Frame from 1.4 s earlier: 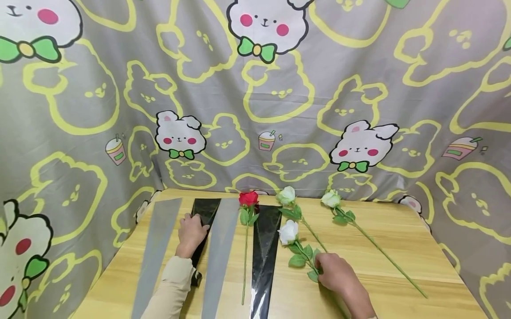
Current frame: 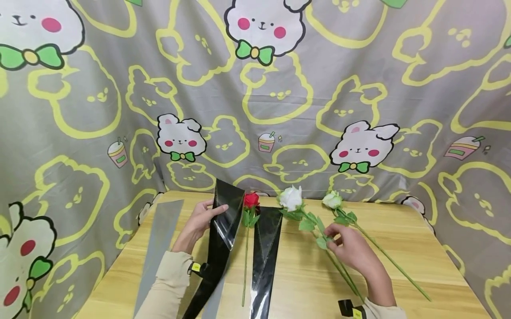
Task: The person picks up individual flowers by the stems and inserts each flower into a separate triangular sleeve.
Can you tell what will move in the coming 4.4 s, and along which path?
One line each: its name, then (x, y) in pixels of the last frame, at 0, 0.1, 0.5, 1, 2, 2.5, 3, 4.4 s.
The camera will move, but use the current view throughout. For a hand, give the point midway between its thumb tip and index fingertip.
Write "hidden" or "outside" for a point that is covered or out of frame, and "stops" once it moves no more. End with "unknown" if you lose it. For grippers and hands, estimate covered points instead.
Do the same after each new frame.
white rose: (321, 237) (322, 230) (336, 215) (328, 215) (328, 215) (341, 191) (333, 158) (280, 183)
black triangular sleeve: (218, 248) (223, 247) (240, 247) (243, 245) (250, 248) stops
left hand: (226, 208) (232, 207) (243, 205) (247, 207) (250, 209) (254, 209) (257, 213) (263, 213)
right hand: (326, 242) (328, 232) (338, 216) (330, 216) (330, 214) (343, 189) (337, 157) (286, 180)

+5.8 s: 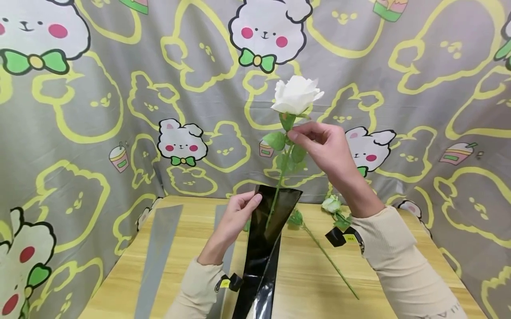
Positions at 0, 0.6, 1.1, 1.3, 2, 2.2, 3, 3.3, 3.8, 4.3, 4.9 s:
white rose: (285, 164) (275, 179) (279, 185) (278, 188) (274, 207) (274, 213) (273, 211) (270, 210) (272, 211) (269, 200) (271, 194)
black triangular sleeve: (262, 244) (264, 239) (265, 240) (263, 241) (264, 239) (264, 239) (268, 231) (267, 229) (269, 230) (268, 220) (269, 214)
left hand: (261, 203) (267, 192) (267, 195) (270, 189) (262, 192) (264, 190) (266, 177) (258, 179) (261, 175) (252, 171) (259, 159)
right hand: (290, 135) (277, 151) (283, 157) (283, 159) (283, 181) (282, 185) (280, 182) (288, 173) (278, 185) (293, 169) (294, 162)

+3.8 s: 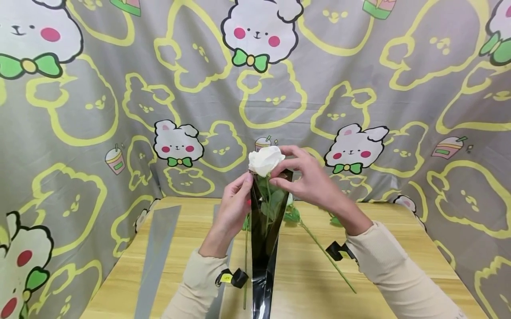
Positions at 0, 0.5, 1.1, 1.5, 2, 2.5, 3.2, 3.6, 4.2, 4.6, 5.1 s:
white rose: (267, 208) (263, 198) (266, 191) (262, 184) (259, 190) (270, 187) (271, 189) (269, 189) (271, 186) (269, 190) (266, 190)
black triangular sleeve: (264, 227) (263, 217) (264, 211) (265, 206) (260, 213) (268, 207) (270, 211) (271, 204) (272, 199) (270, 208) (265, 203)
left hand: (256, 173) (246, 170) (253, 158) (241, 150) (239, 154) (257, 164) (250, 164) (246, 171) (256, 154) (253, 151) (249, 148)
right hand: (273, 183) (286, 167) (288, 160) (276, 190) (276, 192) (289, 159) (291, 153) (288, 153) stops

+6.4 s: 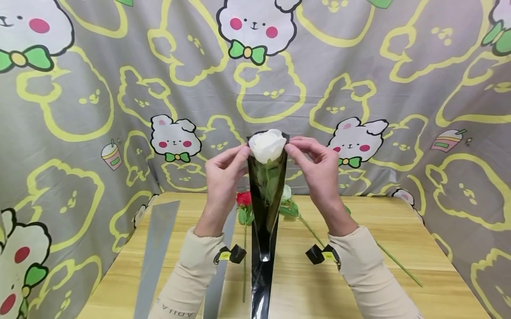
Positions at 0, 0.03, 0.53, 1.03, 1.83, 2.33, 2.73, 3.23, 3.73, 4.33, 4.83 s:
white rose: (267, 188) (267, 186) (283, 186) (263, 189) (263, 179) (252, 181) (250, 181) (248, 181) (253, 183) (265, 183) (259, 185)
black triangular sleeve: (266, 197) (266, 195) (286, 197) (263, 197) (263, 188) (253, 193) (250, 193) (247, 191) (253, 187) (266, 190) (257, 200)
left hand: (250, 148) (249, 148) (251, 149) (244, 138) (233, 121) (225, 117) (226, 117) (219, 112) (236, 123) (246, 151) (267, 207)
right hand: (288, 146) (289, 146) (291, 142) (287, 139) (281, 177) (269, 205) (266, 214) (265, 212) (282, 148) (276, 132) (291, 134)

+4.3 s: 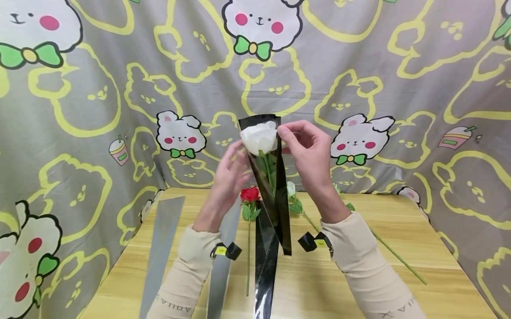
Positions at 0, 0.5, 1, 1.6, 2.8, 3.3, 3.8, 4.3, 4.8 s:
white rose: (270, 179) (263, 182) (201, 195) (200, 221) stops
black triangular sleeve: (271, 184) (261, 195) (203, 219) (194, 246) stops
red rose: (249, 232) (249, 232) (249, 232) (249, 232) (249, 232) (253, 229) (272, 222) (298, 211) (309, 210)
grey translucent triangular sleeve: (160, 248) (160, 248) (160, 248) (160, 248) (166, 227) (166, 231) (182, 230) (226, 226) (291, 201)
left hand: (250, 147) (272, 203) (209, 210) (199, 233) (156, 217) (153, 223) unknown
right hand: (281, 128) (296, 130) (310, 190) (272, 223) (247, 233) (251, 236) (270, 224) (297, 210) (308, 209)

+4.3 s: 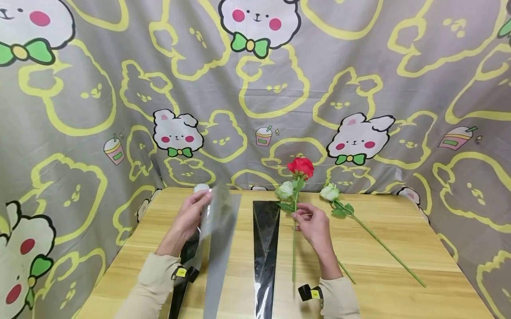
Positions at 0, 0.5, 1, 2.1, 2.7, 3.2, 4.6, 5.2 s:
red rose: (295, 213) (307, 211) (306, 210) (330, 195) (340, 189) (325, 189) (298, 205) (296, 209)
grey translucent triangular sleeve: (205, 239) (269, 220) (265, 236) (251, 234) (247, 237) (242, 244) (252, 238) (243, 242)
left hand: (213, 196) (242, 203) (258, 208) (263, 226) (273, 229) (275, 232) (282, 232) (283, 236)
right hand: (295, 211) (307, 210) (306, 209) (340, 189) (353, 190) (329, 191) stops

